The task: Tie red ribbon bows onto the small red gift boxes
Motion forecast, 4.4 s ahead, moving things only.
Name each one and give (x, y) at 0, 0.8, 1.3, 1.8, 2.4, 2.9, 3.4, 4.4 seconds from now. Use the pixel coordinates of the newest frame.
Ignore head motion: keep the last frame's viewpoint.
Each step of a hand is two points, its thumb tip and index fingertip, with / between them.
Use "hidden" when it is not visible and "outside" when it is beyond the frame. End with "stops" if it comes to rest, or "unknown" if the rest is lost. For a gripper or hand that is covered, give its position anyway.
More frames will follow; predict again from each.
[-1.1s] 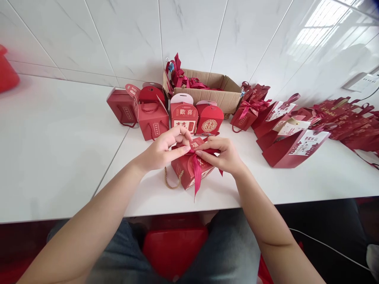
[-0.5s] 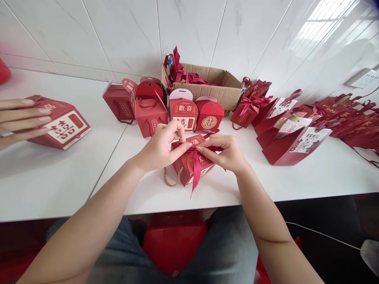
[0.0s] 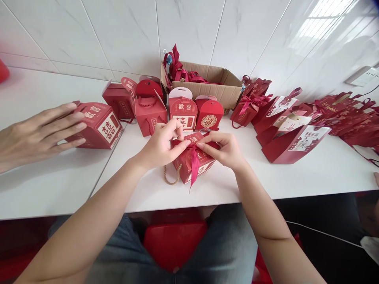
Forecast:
red gift box with double-happiness label and bow: (193, 161) (192, 159) (192, 157) (194, 156) (194, 157) (195, 156) (193, 157) (251, 116)
left hand: (188, 142)/(180, 138) (190, 140)/(188, 143) (192, 142)/(194, 136) (201, 140)/(197, 141) (200, 143)/(194, 145) (198, 144)/(193, 145) (185, 126)/(188, 123) (196, 153)/(195, 139)
right hand: (199, 144)/(198, 146) (210, 143)/(205, 134) (208, 135)/(208, 127) (208, 132)/(212, 134) (207, 133)/(213, 137) (206, 134)/(212, 137) (211, 169)/(204, 125) (233, 133)/(233, 125)

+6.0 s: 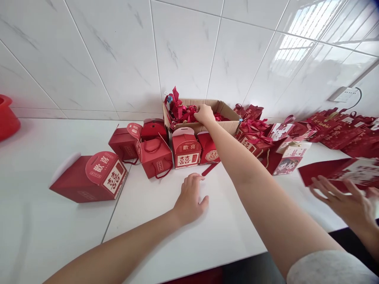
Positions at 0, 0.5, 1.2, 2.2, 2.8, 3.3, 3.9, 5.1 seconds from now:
red gift box with round gold emblem: (209, 149) (209, 149) (209, 149) (209, 149) (209, 149) (224, 155) (221, 159) (216, 196)
red satin ribbon: (196, 111) (207, 106) (261, 143) (228, 168) (221, 167) (239, 171) (240, 172) (230, 180)
left hand: (205, 197)/(206, 182) (204, 194)/(204, 179) (203, 190)/(202, 177) (215, 171)/(209, 180) (218, 157)/(213, 158) (226, 154)/(224, 155) (222, 154)/(222, 157) (225, 186)/(225, 181)
right hand: (196, 115)/(195, 113) (209, 98)/(210, 100) (264, 133)/(262, 150) (233, 166)/(239, 176) (224, 167)/(223, 171) (244, 148)/(239, 154) (243, 149)/(238, 158) (230, 191)/(238, 194)

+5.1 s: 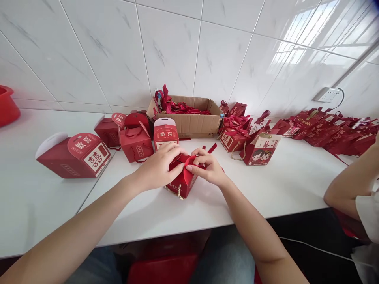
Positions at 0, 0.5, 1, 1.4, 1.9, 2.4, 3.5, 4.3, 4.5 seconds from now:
red gift box with round gold emblem: (182, 177) (179, 182) (176, 182) (176, 184) (176, 186) (176, 186) (177, 188) (174, 184) (168, 185)
red satin ribbon: (191, 160) (187, 168) (184, 170) (188, 172) (187, 173) (186, 172) (174, 165) (175, 185) (169, 184)
left hand: (184, 165)/(187, 162) (180, 166)/(180, 172) (174, 159)/(177, 157) (172, 153)/(170, 151) (173, 154)/(171, 153) (175, 157)/(175, 154) (131, 132)/(122, 132) (163, 192)/(158, 189) (167, 207)/(161, 196)
right hand: (187, 168)/(199, 173) (183, 178)/(197, 180) (190, 169)/(182, 164) (190, 165)/(182, 167) (186, 167)/(179, 169) (184, 168)/(177, 170) (185, 178)/(186, 177) (180, 172)/(182, 179) (178, 177)/(176, 182)

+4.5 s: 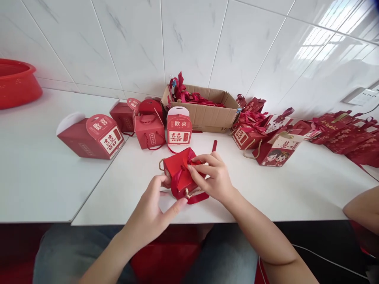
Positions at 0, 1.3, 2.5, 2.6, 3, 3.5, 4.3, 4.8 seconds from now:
red gift box with round gold emblem: (183, 174) (176, 183) stops
red satin ribbon: (182, 174) (168, 160) (174, 112) (177, 111) (192, 98) (197, 93) (198, 113) (198, 118)
left hand: (180, 195)/(173, 184) (73, 164)/(70, 170) (183, 39)/(177, 47) (190, 40)/(183, 51) (209, 47)/(203, 53) (198, 39)/(198, 59) (179, 129)/(186, 134) (201, 91)/(203, 95)
right hand: (192, 167)/(189, 173) (214, 140)/(213, 141) (220, 59)/(209, 66) (219, 59)/(211, 66) (197, 60)/(193, 75) (195, 51)/(196, 80) (199, 99)/(202, 112) (210, 108)/(192, 115)

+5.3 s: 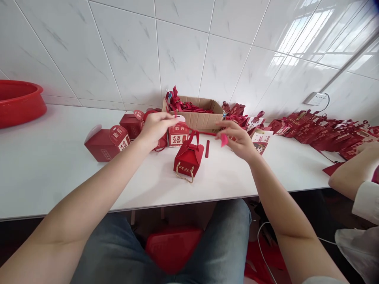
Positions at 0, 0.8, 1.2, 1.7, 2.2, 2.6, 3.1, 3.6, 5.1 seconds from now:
red satin ribbon: (194, 136) (191, 151) (191, 151) (191, 151) (191, 151) (191, 151) (191, 151) (190, 151) (195, 152)
left hand: (177, 119)/(174, 123) (189, 156)/(187, 144) (189, 159)/(188, 150) (189, 160)/(188, 151) (188, 159)/(187, 152) (188, 159)/(186, 152) (182, 151)/(185, 148) (179, 149)/(176, 154) (179, 150)/(175, 155)
right hand: (221, 137)/(216, 143) (211, 151)/(209, 140) (199, 164)/(192, 146) (198, 160)/(193, 144) (196, 161)/(195, 151) (196, 161)/(193, 152) (198, 158)/(196, 149) (200, 154)/(205, 158) (207, 147)/(210, 156)

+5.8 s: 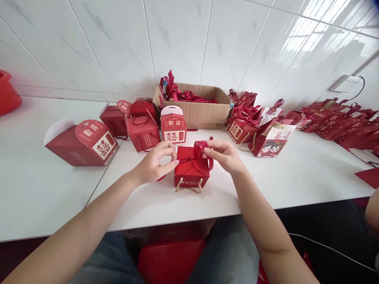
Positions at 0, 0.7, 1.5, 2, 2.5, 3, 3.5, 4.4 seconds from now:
red gift box with round gold emblem: (192, 168) (192, 168) (192, 168) (192, 168) (192, 168) (192, 168) (198, 175) (194, 173)
left hand: (177, 160)/(171, 165) (203, 139)/(199, 141) (202, 134)/(200, 142) (203, 139)/(203, 141) (205, 140)/(203, 142) (188, 154)/(184, 155) (195, 158)/(192, 165) (200, 149)/(195, 156)
right hand: (205, 150)/(199, 152) (202, 147)/(206, 147) (200, 145)/(195, 148) (195, 155)/(193, 156) (198, 150)/(197, 152) (201, 155)/(199, 156) (200, 160)/(199, 161) (195, 152)/(196, 164)

